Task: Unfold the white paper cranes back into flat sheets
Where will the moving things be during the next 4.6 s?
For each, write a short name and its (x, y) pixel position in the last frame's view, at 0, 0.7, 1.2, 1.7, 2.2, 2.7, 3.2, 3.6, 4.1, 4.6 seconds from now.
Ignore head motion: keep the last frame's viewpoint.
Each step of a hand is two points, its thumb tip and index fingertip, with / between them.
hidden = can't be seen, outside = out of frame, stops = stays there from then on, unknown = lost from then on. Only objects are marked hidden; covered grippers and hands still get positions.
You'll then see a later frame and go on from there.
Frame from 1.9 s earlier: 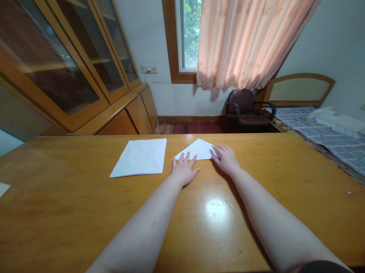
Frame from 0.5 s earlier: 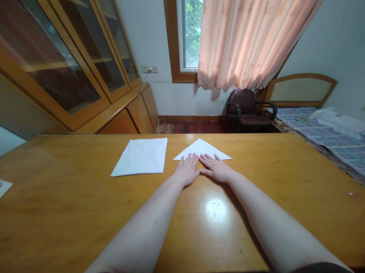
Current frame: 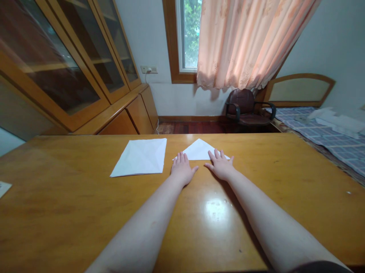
white creased paper sheet: (200, 151) (208, 157) (207, 158) (204, 161) (204, 161) (204, 158) (193, 143) (197, 149) (199, 151) (202, 162)
left hand: (198, 166)/(185, 154) (205, 171)/(206, 164) (205, 173)/(203, 159) (196, 165)/(191, 153) (190, 160)/(183, 151) (192, 162)/(191, 148) (184, 153)/(186, 151) (195, 165)/(198, 158) (196, 160)/(192, 148) (188, 159)/(183, 149)
right hand: (204, 163)/(209, 152) (206, 161)/(202, 153) (208, 161)/(208, 152) (210, 158)/(211, 150) (221, 151)/(224, 148) (219, 150)/(218, 149) (221, 148)/(222, 144) (223, 148)/(222, 142) (209, 156)/(208, 158) (210, 157)/(209, 160)

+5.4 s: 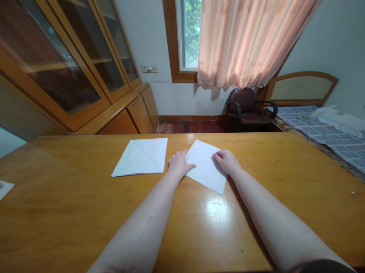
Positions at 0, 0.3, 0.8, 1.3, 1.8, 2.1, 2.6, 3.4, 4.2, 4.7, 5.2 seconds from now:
white creased paper sheet: (206, 164) (206, 165) (207, 163) (208, 160) (208, 155) (202, 150) (202, 148) (199, 150) stops
left hand: (194, 166)/(186, 151) (195, 165)/(189, 152) (193, 159)/(193, 152) (186, 155)/(192, 151) (192, 161)/(195, 156) (192, 160)/(196, 159) (186, 156)/(180, 144) (200, 167)/(201, 157) (200, 166)/(198, 155) (200, 166)/(196, 154) unknown
right hand: (214, 155)/(214, 159) (214, 155)/(214, 158) (213, 156)/(213, 157) (216, 154)/(216, 154) (219, 150)/(218, 153) (222, 148)/(216, 153) (219, 151)/(220, 148) (217, 155)/(221, 150) (220, 155)/(230, 146) (227, 153)/(232, 145) (202, 170)/(199, 158)

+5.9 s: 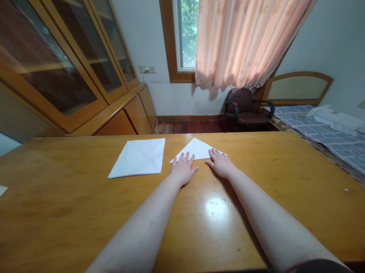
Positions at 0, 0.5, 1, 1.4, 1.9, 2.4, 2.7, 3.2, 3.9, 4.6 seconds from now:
left hand: (198, 167)/(194, 155) (203, 172)/(202, 159) (197, 171)/(192, 159) (188, 169)/(181, 166) (191, 162)/(176, 155) (186, 157)/(177, 149) (184, 158)/(178, 149) (182, 158)/(181, 149) (187, 163)/(190, 154) (202, 171)/(193, 155)
right hand: (206, 161)/(209, 150) (203, 163)/(203, 153) (204, 162)/(203, 153) (205, 161)/(205, 152) (210, 155)/(211, 151) (211, 156)/(216, 150) (213, 156)/(217, 146) (217, 155)/(216, 148) (209, 163)/(207, 152) (207, 159)/(206, 159)

